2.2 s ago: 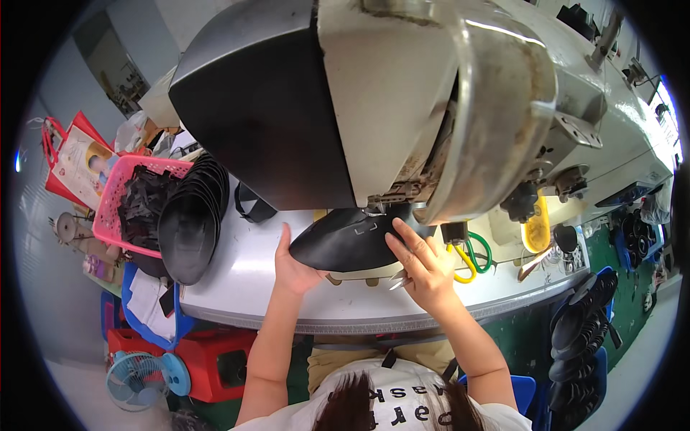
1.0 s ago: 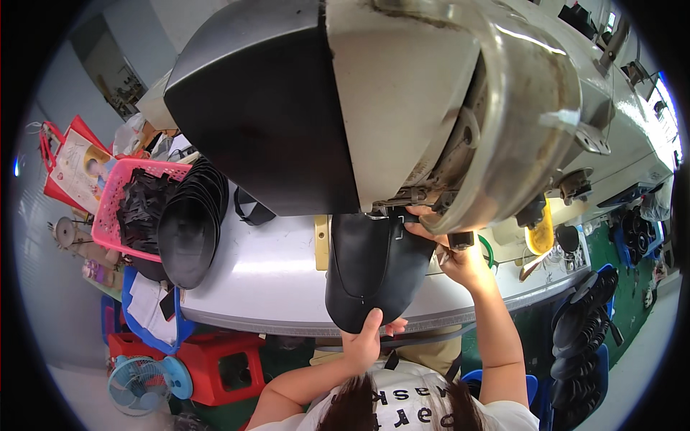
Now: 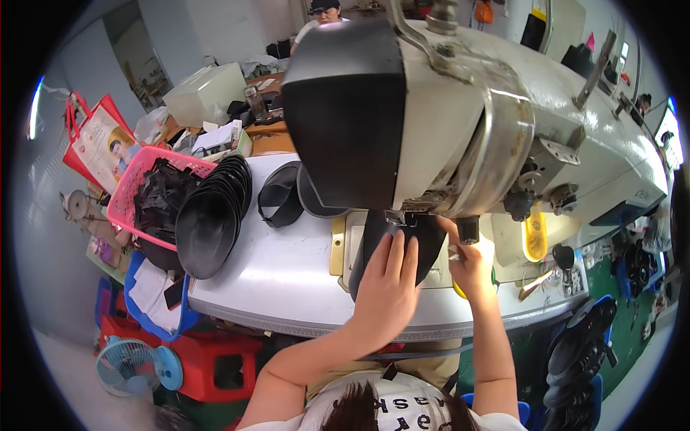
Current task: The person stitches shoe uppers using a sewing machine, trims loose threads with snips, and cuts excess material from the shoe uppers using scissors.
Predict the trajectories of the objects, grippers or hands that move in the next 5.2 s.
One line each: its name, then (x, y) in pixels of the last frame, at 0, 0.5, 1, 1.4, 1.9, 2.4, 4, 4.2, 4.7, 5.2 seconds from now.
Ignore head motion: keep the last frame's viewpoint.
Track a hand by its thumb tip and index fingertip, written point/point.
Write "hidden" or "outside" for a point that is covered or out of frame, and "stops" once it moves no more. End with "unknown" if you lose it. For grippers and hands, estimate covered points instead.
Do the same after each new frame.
black shoe upper: (401, 246) (323, 254) (313, 266) (295, 239) (297, 242) (309, 193) stops
black shoe upper: (280, 195) (280, 195) (280, 195) (280, 195) (280, 195) (276, 192) (356, 287) (369, 296) (367, 304) (378, 308)
yellow-green thread snips: (455, 254) (368, 270) (337, 253) (344, 256) (330, 251) (372, 294) (421, 277) (424, 277) (431, 280) (436, 273)
left hand: (417, 280)/(417, 249) (305, 252)/(312, 245) (294, 274)/(304, 262) (276, 243)/(285, 235) (276, 243)/(284, 234) (293, 183)/(277, 171) (332, 326)/(330, 314) (335, 323)/(320, 287) (338, 282)/(345, 272) (360, 284)/(366, 276)
right hand: (454, 252)/(447, 227) (360, 278)/(366, 262) (331, 255)/(340, 249) (338, 261)/(345, 257) (327, 253)/(335, 251) (366, 300)/(376, 292) (395, 287)/(388, 273) (398, 284)/(392, 275) (403, 283)/(405, 292) (410, 276)/(409, 284)

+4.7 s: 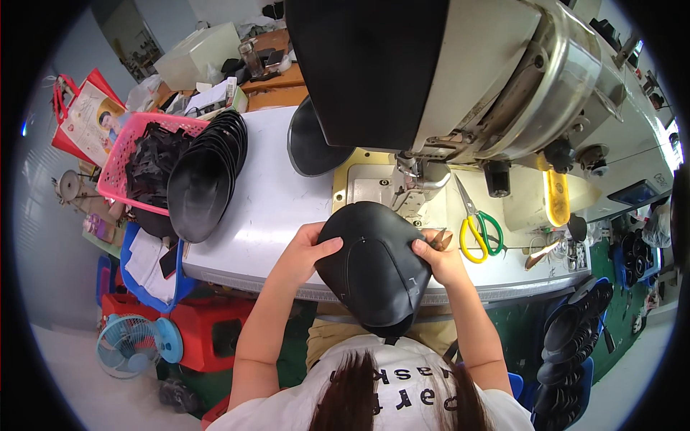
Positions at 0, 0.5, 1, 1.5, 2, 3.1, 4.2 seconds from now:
black shoe upper: (373, 265) (385, 269) (381, 271) (370, 256) (371, 250) (426, 215) (424, 215)
yellow-green thread snips: (440, 241) (445, 234) (446, 234) (438, 253) (426, 249) (463, 216) hidden
left hand: (341, 240)/(349, 230) (366, 243)/(371, 234) (372, 241)/(377, 233) (349, 218)/(354, 208) (370, 296)/(375, 278) (389, 206)/(405, 189) (386, 195)/(404, 187)
right hand: (411, 243)/(412, 253) (418, 236)/(416, 245) (419, 232)/(422, 244) (429, 268)/(407, 247) (397, 261)/(390, 243) (444, 216)/(447, 208) (445, 210)/(440, 199)

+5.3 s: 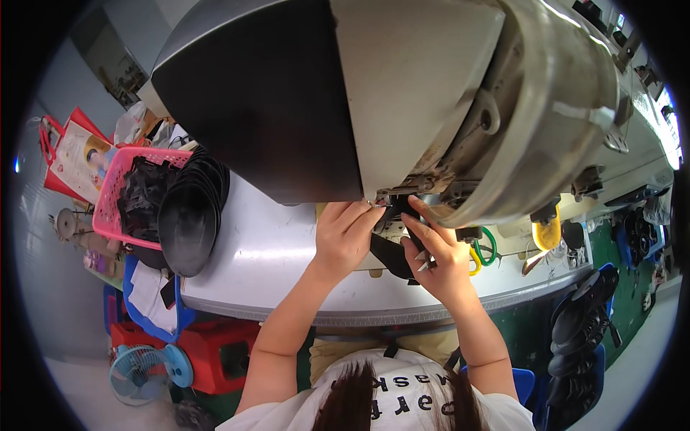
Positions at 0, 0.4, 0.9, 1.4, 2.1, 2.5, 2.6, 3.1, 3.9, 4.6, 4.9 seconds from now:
black shoe upper: (395, 232) (397, 230) (372, 222) (351, 231) (344, 234) (341, 234) (343, 234) (343, 231) (352, 244) (372, 254) (372, 254)
yellow-green thread snips: (426, 262) (436, 254) (417, 304) (403, 306) (415, 299) (419, 289) (418, 288) (394, 285) (413, 277) (439, 256) (443, 248)
left hand: (374, 213)/(377, 210) (377, 214)/(381, 206) (334, 223)/(335, 209) (328, 242)/(329, 217) (332, 251)/(326, 223) (334, 248)/(327, 219) (335, 247)/(328, 218) (341, 239)/(333, 211) (319, 269)/(322, 233) (374, 303)/(379, 284) (376, 299)/(387, 290)
right hand: (408, 242)/(407, 219) (420, 234)/(415, 214) (412, 263)/(409, 254) (400, 288)/(391, 265) (409, 285)/(399, 257) (412, 258)/(403, 247) (412, 263)/(403, 243) (388, 264)/(386, 239) (420, 257)/(404, 230) (444, 244)/(420, 217) (449, 241)/(419, 212)

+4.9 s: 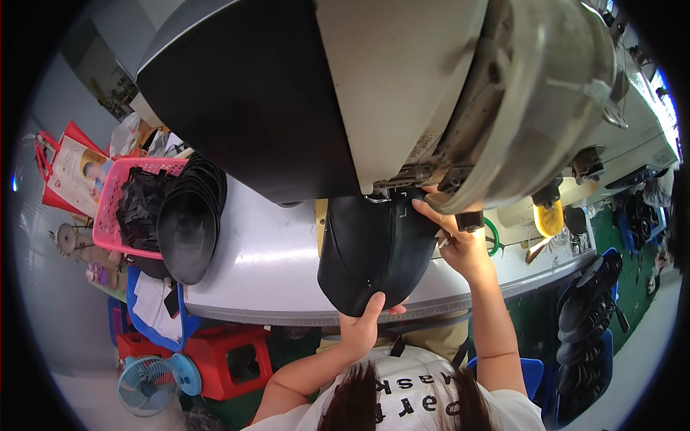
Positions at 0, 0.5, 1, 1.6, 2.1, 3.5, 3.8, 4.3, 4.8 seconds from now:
black shoe upper: (373, 250) (370, 237) (380, 224) (327, 223) (316, 264) hidden hidden hidden hidden
yellow-green thread snips: (444, 240) (442, 219) (446, 219) (366, 258) (323, 248) (424, 269) (425, 269) (423, 265) (425, 271)
scissors with yellow and green handles: (489, 235) (489, 235) (489, 235) (489, 235) (489, 235) (489, 235) (489, 235) (489, 235) (509, 258)
stack of black shoe uppers: hidden hidden (260, 184) (260, 184) (260, 184) (328, 140) (320, 130) (270, 186) (273, 211)
left hand: (379, 295)/(390, 286) (379, 275)/(391, 268) (418, 284)/(419, 250) (299, 230)/(299, 220) (289, 280)/(290, 253) (333, 124)/(324, 90) (309, 102)/(306, 84) (265, 192)/(245, 176) (251, 232)/(242, 214)
right hand: (450, 232)/(418, 205) (437, 218)/(424, 196) (443, 223)/(424, 194) (360, 264)/(361, 248) (317, 252)/(328, 241) (436, 267)/(440, 266) (439, 263)/(442, 264) (432, 259)/(436, 259) (464, 251)/(470, 244)

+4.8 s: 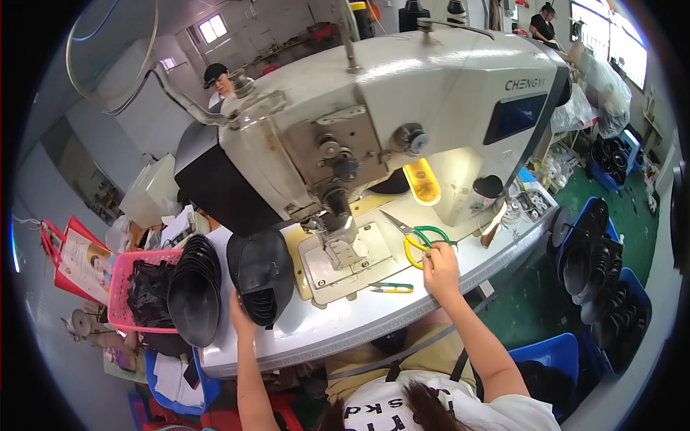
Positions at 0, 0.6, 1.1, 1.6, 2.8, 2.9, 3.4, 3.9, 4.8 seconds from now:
scissors with yellow and green handles: (416, 236) (427, 246) (353, 343) (352, 366) (392, 343) stops
stack of black shoe uppers: (261, 272) (260, 251) stops
black shoe upper: hidden hidden (320, 299) (309, 316) (323, 310) (323, 310) (325, 314) stops
left hand: (249, 295)/(239, 282) (260, 273)/(246, 279) (331, 345)/(320, 334) (328, 351)/(319, 329) (337, 322)/(332, 309) (337, 320)/(332, 308) (340, 323)/(335, 310) (339, 325)/(334, 312) (344, 334)/(337, 318)
right hand: (426, 261)/(428, 254) (433, 258)/(434, 238) (362, 355)/(350, 326) (369, 374)/(347, 352) (395, 364)/(386, 340) (395, 364)/(386, 341) (394, 364)/(386, 344) (397, 368)/(389, 348) (398, 374)/(390, 349)

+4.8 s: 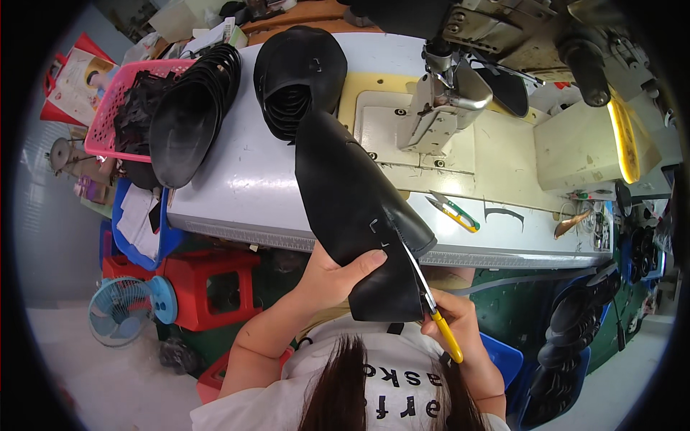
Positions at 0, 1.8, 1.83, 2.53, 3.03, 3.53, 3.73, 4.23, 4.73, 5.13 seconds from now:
scissors with yellow and green handles: (430, 302) (474, 288) (472, 287) (444, 285) (455, 286) stops
black shoe upper: (361, 213) (341, 250) (348, 250) (398, 277) (404, 291) (403, 293) (402, 294) (392, 292) (375, 279) (361, 266)
left hand: (382, 255)/(381, 226) (339, 258)/(354, 239) (340, 252)/(357, 230) (392, 257)/(378, 248) (403, 259)/(391, 247) (407, 250)/(392, 238) (406, 249)/(391, 237) (406, 250)/(393, 238) (393, 254)/(383, 241) (393, 250)/(395, 230)
right hand: (413, 335)/(414, 292) (458, 310)/(467, 270) (458, 307)/(470, 265) (432, 324)/(420, 253) (455, 321)/(426, 273) (442, 320)/(421, 268) (441, 321)/(423, 269) (435, 323)/(425, 272) (444, 326)/(435, 272) (447, 326)/(435, 278)

